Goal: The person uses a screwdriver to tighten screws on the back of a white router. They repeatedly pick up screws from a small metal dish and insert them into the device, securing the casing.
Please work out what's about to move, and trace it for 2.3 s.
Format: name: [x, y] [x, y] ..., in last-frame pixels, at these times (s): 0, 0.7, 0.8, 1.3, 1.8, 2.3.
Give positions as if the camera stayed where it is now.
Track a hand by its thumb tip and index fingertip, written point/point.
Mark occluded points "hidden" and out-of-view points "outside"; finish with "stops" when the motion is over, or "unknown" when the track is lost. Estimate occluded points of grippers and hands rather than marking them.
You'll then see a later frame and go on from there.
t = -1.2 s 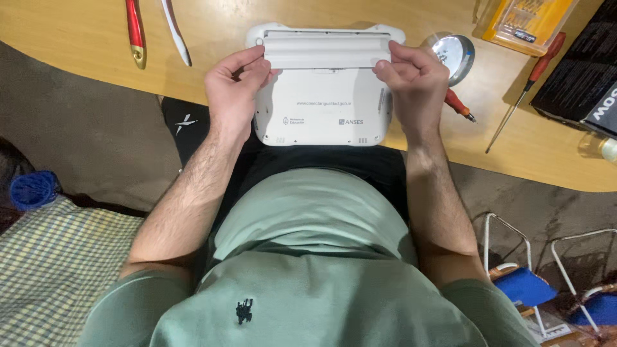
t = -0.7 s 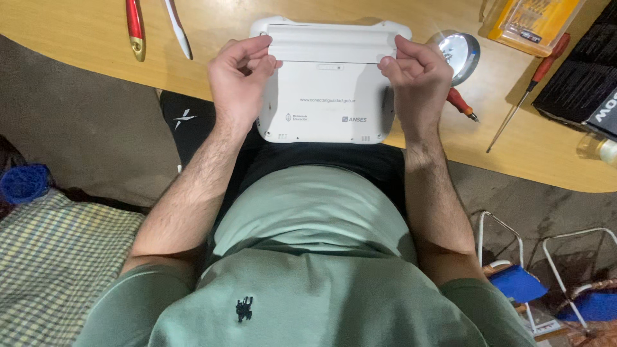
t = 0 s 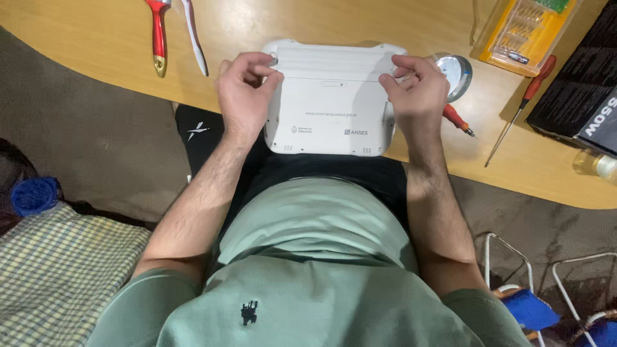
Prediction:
short red-handled screwdriver: [457, 120] [457, 120] [457, 120] [457, 120] [444, 121] [475, 119]
left hand: [279, 73]/[272, 59] [285, 70]/[276, 38] [285, 70]/[278, 36] [326, 136]/[321, 84] [327, 158]/[326, 85] [334, 150]/[329, 80]
right hand: [383, 74]/[394, 60] [380, 76]/[394, 43] [380, 75]/[395, 42] [381, 119]/[394, 100] [439, 121]/[450, 117] [461, 113]/[472, 114]

